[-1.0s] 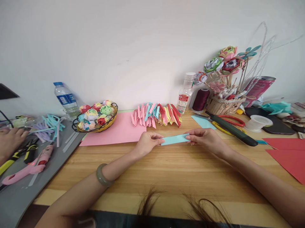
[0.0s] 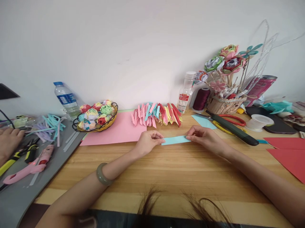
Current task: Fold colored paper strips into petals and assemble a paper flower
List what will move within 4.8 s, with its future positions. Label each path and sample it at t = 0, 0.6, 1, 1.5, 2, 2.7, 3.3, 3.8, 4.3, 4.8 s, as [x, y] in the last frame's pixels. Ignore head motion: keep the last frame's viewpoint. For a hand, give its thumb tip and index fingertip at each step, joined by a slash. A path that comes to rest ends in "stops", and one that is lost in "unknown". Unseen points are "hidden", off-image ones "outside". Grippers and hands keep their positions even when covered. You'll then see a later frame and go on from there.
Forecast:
left hand: [166, 142]/[163, 139] [163, 142]/[163, 144] [165, 146]/[163, 147] [166, 145]/[164, 144] [166, 146]/[167, 143] [159, 149]/[163, 142] [163, 149]/[169, 141] [162, 148]/[167, 143] stops
right hand: [186, 138]/[189, 139] [189, 140]/[185, 144] [186, 142]/[184, 145] [184, 143]/[180, 142] [182, 146]/[177, 142] [180, 154]/[178, 135] [177, 154]/[174, 136] [179, 147]/[176, 133] [177, 150]/[171, 133] [185, 142]/[179, 130]

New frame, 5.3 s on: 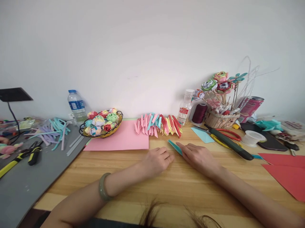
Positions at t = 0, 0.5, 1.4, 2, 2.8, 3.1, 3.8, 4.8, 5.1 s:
light blue paper strip: [176, 148] [174, 158] [172, 160] [175, 154] [175, 153] [175, 154] [174, 154] [182, 172] [182, 173]
left hand: [169, 161]/[172, 157] [170, 158]/[174, 157] [167, 160]/[170, 156] [166, 159]/[166, 162] [168, 163]/[166, 163] [166, 170]/[170, 166] [165, 170]/[169, 166] [171, 165]/[170, 163] [172, 164]/[169, 163]
right hand: [183, 151]/[176, 145] [176, 157]/[173, 159] [175, 164]/[174, 167] [176, 159]/[178, 165] [176, 159]/[178, 164] [176, 159]/[178, 163] [176, 158]/[177, 161] [177, 156]/[177, 157] [177, 157]/[177, 158]

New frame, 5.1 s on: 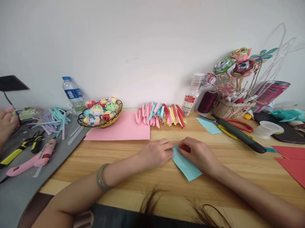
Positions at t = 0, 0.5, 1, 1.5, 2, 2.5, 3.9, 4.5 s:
light blue paper strip: [185, 165] [185, 165] [185, 165] [185, 165] [186, 164] [180, 156] [178, 146] [181, 163]
left hand: [174, 155]/[171, 154] [175, 154]/[171, 153] [174, 154]/[170, 154] [175, 154]/[171, 154] [176, 154]/[170, 154] [172, 150]/[172, 147] [175, 160]/[175, 158] [171, 157]/[171, 156]
right hand: [180, 148]/[180, 149] [181, 153]/[179, 154] [181, 153]/[180, 155] [180, 153]/[177, 153] [193, 152]/[184, 156] [189, 163]/[189, 170] [181, 152]/[183, 156] [184, 163]/[176, 163]

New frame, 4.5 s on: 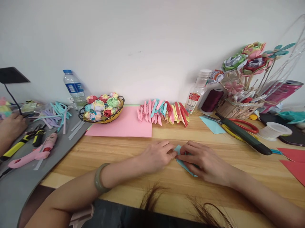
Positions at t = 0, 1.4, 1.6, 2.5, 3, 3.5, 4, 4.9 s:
left hand: [173, 156]/[173, 154] [175, 156]/[178, 152] [176, 156]/[177, 152] [172, 158]/[178, 155] [173, 158]/[178, 155] [174, 158]/[178, 154] stops
right hand: [186, 162]/[178, 162] [186, 151]/[181, 152] [185, 153]/[182, 153] [187, 154]/[183, 155] [186, 157]/[184, 157] [186, 157]/[184, 158] [187, 154]/[181, 155] [193, 154]/[187, 156]

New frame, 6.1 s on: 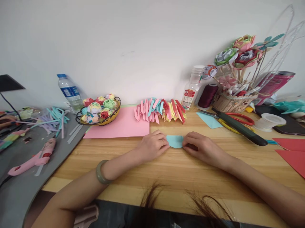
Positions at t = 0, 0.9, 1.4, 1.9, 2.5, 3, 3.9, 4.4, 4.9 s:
light blue paper strip: [175, 141] [175, 145] [174, 145] [174, 145] [174, 145] [174, 144] [175, 146] [174, 147] [178, 149]
left hand: [170, 146]/[168, 146] [168, 147]/[166, 149] [167, 147]/[165, 149] [166, 143]/[164, 148] [169, 148]/[165, 150] [168, 148]/[165, 149] [167, 149]/[164, 149] [168, 147]/[165, 147] [174, 155]/[175, 152]
right hand: [186, 145]/[184, 148] [185, 145]/[187, 149] [184, 145]/[186, 148] [185, 145]/[187, 148] [184, 146]/[186, 148] [185, 155]/[176, 151] [193, 152]/[187, 154] [190, 154]/[182, 156] [185, 149]/[176, 146]

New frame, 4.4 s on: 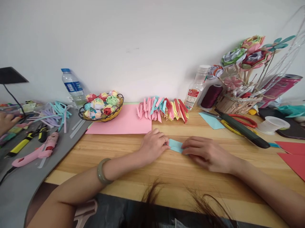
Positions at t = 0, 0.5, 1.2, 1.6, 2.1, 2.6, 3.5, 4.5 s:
light blue paper strip: [176, 146] [180, 148] [179, 147] [178, 146] [176, 145] [176, 146] [179, 146] [177, 140]
left hand: [170, 146]/[167, 146] [175, 153]/[176, 151] [173, 155]/[172, 151] [172, 150]/[169, 150] [173, 148]/[170, 149] [170, 146]/[168, 149] [174, 151]/[176, 148] [177, 162]/[175, 143]
right hand: [192, 153]/[183, 155] [187, 148]/[178, 145] [190, 147]/[182, 141] [188, 147]/[186, 149] [184, 144]/[186, 147] [185, 144]/[186, 148] [187, 146]/[180, 142] [182, 152]/[177, 140]

